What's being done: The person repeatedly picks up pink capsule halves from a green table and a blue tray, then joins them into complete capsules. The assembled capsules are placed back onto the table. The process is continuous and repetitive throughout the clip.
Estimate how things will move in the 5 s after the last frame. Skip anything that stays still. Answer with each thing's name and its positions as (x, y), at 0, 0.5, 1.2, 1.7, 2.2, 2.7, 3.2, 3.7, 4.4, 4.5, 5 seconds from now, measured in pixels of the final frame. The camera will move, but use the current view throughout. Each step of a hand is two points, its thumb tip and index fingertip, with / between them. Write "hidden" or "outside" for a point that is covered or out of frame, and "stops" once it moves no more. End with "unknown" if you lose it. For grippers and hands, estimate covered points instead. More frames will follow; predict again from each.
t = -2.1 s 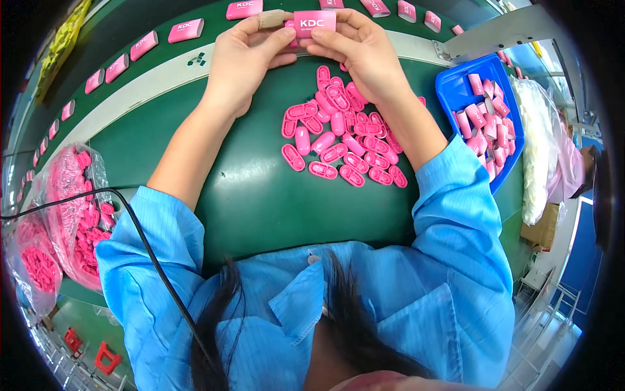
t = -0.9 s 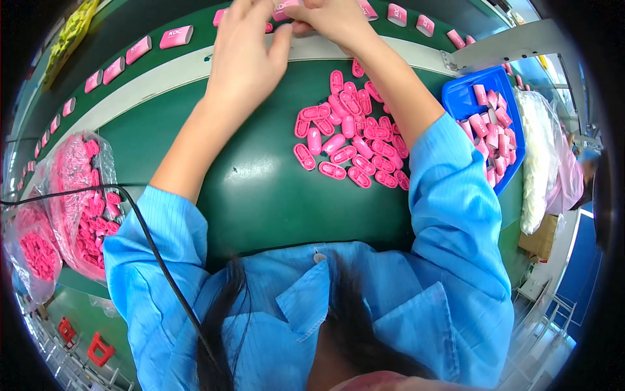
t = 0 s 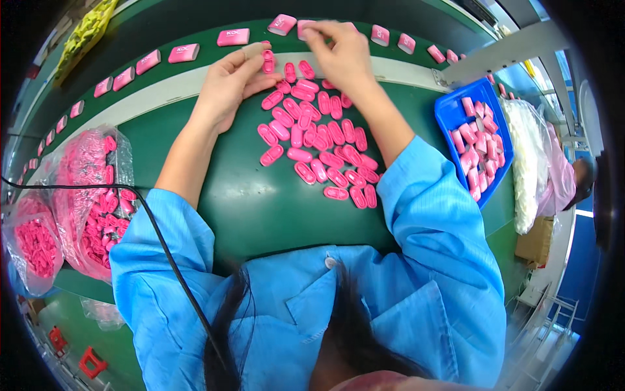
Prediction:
pink KDC shell: (282, 24) (274, 26) (349, 23) (481, 126) hidden hidden hidden hidden hidden hidden hidden
pink oval cap: (269, 62) (251, 41) (294, 45) (369, 58) (315, 33) (322, 34) (325, 38) (333, 46) (325, 31) hidden hidden
pink KDC shell: hidden hidden hidden (388, 37) (353, 39) hidden hidden hidden hidden hidden hidden
pink KDC shell: hidden hidden hidden hidden hidden (364, 33) (351, 45) (357, 49) (348, 33) (326, 32) (290, 32)
left hand: (260, 54)/(270, 47) (253, 45)/(254, 29) (297, 51)/(299, 36) (367, 64)/(372, 50) (309, 33)/(317, 29) (322, 40)/(326, 35) (326, 39)/(327, 37) (336, 52)/(329, 40) (329, 38)/(322, 29) (311, 31)/(302, 22) (361, 80)/(362, 71)
right hand: (305, 34)/(309, 25) (268, 36)/(277, 17) (342, 33)/(356, 20) (479, 131)/(491, 120) (346, 43)/(351, 24) (392, 40)/(395, 38) (354, 47)/(350, 40) (357, 57)/(357, 41) (350, 35)/(348, 29) (364, 25)/(372, 16) (382, 57)/(389, 50)

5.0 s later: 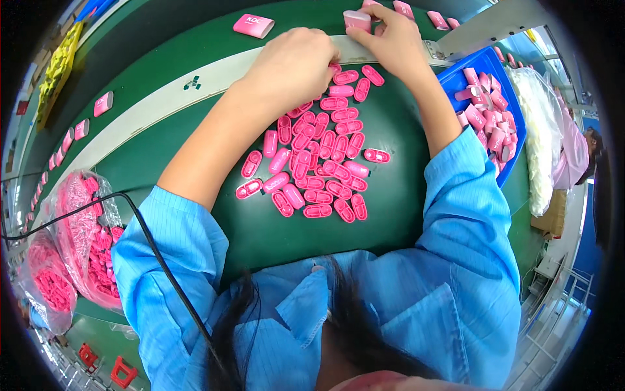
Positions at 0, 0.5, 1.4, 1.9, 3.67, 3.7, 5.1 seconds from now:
pink KDC shell: (357, 21) (331, 29) (314, 40) (295, 28) hidden hidden hidden
pink oval cap: (334, 68) (311, 68) (288, 40) (275, 31) hidden hidden hidden
pink oval cap: hidden hidden hidden hidden (329, 50) (307, 50) (260, 32)
left hand: (328, 65)/(330, 54) (306, 71)/(298, 58) (288, 44)/(285, 33) (286, 55)/(268, 19) (332, 55)/(351, 40) (298, 48)/(314, 35) (257, 37)/(265, 26)
right hand: (353, 32)/(362, 21) (331, 34)/(328, 26) (313, 45)/(310, 28) (295, 34)/(299, 25) (407, 50)/(399, 34) (370, 40)/(359, 24) (476, 29)/(469, 18)

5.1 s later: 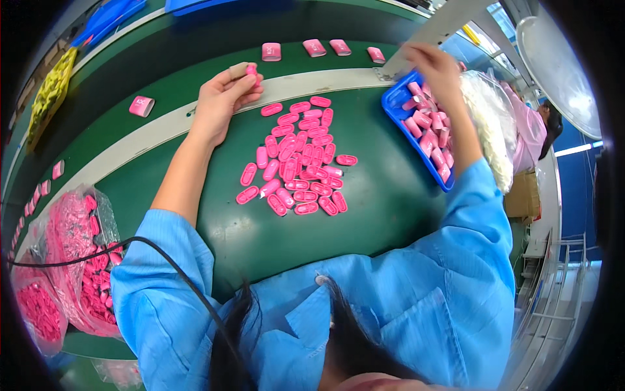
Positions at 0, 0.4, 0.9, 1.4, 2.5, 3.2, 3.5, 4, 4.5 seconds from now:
pink KDC shell: (271, 52) (281, 62) (275, 77) (277, 75) (218, 70) stops
pink KDC shell: (313, 47) (313, 47) (313, 47) (313, 47) (280, 77) (279, 77) (277, 80) (235, 60) (235, 60)
pink oval cap: hidden hidden (274, 107) (274, 107) (258, 78) (262, 79) (263, 82) hidden hidden
pink KDC shell: (340, 47) (340, 47) (340, 47) (340, 47) (340, 47) (340, 47) (340, 47) (306, 48) (267, 53)
left hand: (251, 76)/(255, 68) (254, 75)/(257, 72) (258, 79)/(255, 71) (261, 88)/(256, 69) (259, 81)/(258, 70) (267, 85)/(263, 68) (266, 91)/(260, 71) (289, 94)/(285, 88) (273, 87)/(271, 74)
right hand: (410, 51)/(405, 44) (278, 55)/(278, 48) (278, 76)/(270, 67) (278, 81)/(275, 65) (281, 81)/(278, 66) (286, 80)/(282, 68) (279, 87)/(279, 70) (266, 40)/(267, 31) (267, 55)/(272, 43)

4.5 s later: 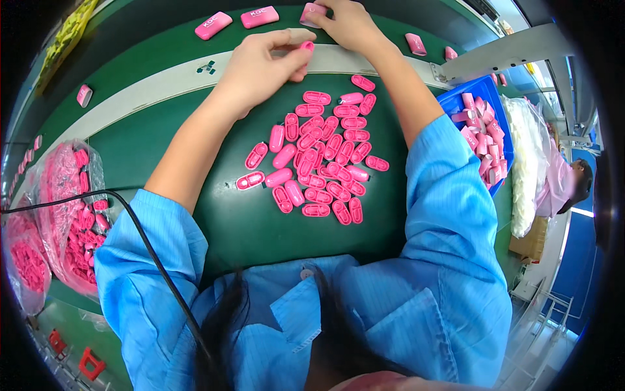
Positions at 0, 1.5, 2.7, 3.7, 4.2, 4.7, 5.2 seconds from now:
pink KDC shell: (313, 15) (214, 34) stops
pink KDC shell: hidden (331, 27) (329, 51) (304, 24) (283, 24) stops
pink oval cap: hidden hidden (311, 45) (295, 28) hidden hidden hidden
pink KDC shell: hidden hidden (368, 31) (350, 31) (340, 32) (330, 50) (323, 51)
pink oval cap: hidden hidden (309, 113) (309, 113) (306, 68) (305, 45) (303, 49)
left hand: (311, 55)/(312, 39) (322, 85)/(319, 73) (311, 53)/(306, 35) (303, 86)/(307, 69) (310, 80)/(308, 61) (310, 52)/(306, 43) (310, 65)/(303, 39)
right hand: (313, 16)/(322, 5) (319, 5)/outside (335, 55)/(335, 40) (319, 20)/(323, 14) (348, 31)/(349, 23) (334, 52)/(328, 42) (325, 58)/(326, 38)

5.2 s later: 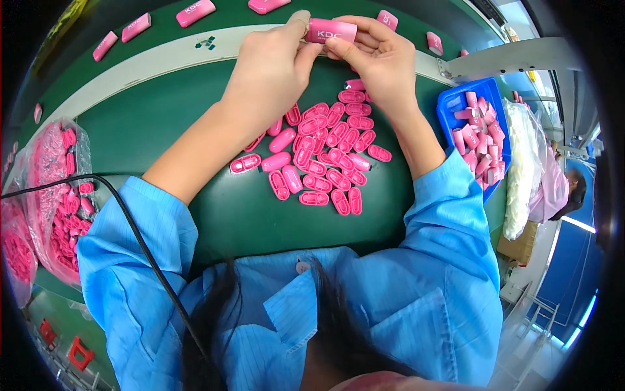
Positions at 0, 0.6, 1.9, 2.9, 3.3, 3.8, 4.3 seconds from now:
pink KDC shell: (332, 31) (257, 2) stops
pink KDC shell: (387, 20) (373, 20) (351, 18) (342, 21) (335, 16) outside outside
pink oval cap: hidden hidden (304, 34) (309, 16) (310, 22) (307, 4) hidden
pink KDC shell: hidden hidden (388, 16) (388, 16) (388, 16) (376, 18) (368, 20)
pink oval cap: hidden hidden hidden hidden hidden (265, 76) (313, 47)
left hand: (316, 46)/(310, 19) (285, 121)/(289, 97) (300, 47)/(303, 28) (305, 23)/(314, 16) (314, 31)/(307, 13) (260, 26)/outside (308, 59)/(306, 41)
right hand: (332, 40)/(334, 21) (365, 1)/outside (347, 27)/(349, 13) (343, 30)/(337, 16) (339, 36)/(338, 17) (328, 8)/outside (367, 17)/(371, 14)

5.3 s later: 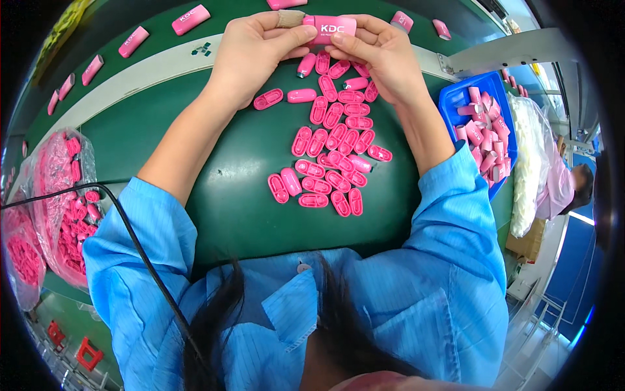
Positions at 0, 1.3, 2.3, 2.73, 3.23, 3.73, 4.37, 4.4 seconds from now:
pink KDC shell: (335, 29) (333, 31) (267, 7) stops
pink KDC shell: (401, 22) (401, 22) (366, 15) (344, 29) (337, 31) (330, 2) stops
pink oval cap: hidden hidden (319, 48) (312, 18) (313, 28) hidden hidden hidden
pink KDC shell: (441, 29) (441, 29) (441, 29) (441, 29) (441, 29) (401, 27) (340, 33) (339, 32)
pink oval cap: hidden hidden hidden hidden hidden (322, 62) (310, 23) (310, 23)
left hand: (311, 29)/(308, 20) (318, 45)/(305, 24) (318, 58)/(315, 44) (314, 24)/(315, 18) (310, 40)/(314, 23) (292, 59)/(318, 54) (311, 26)/(312, 22) (310, 26)/(312, 21)
right hand: (338, 36)/(333, 22) (338, 42)/(338, 21) (371, 13)/(371, 6) (348, 35)/(343, 24) (340, 39)/(341, 21) outside (344, 33)/(339, 18) (340, 36)/(336, 20)

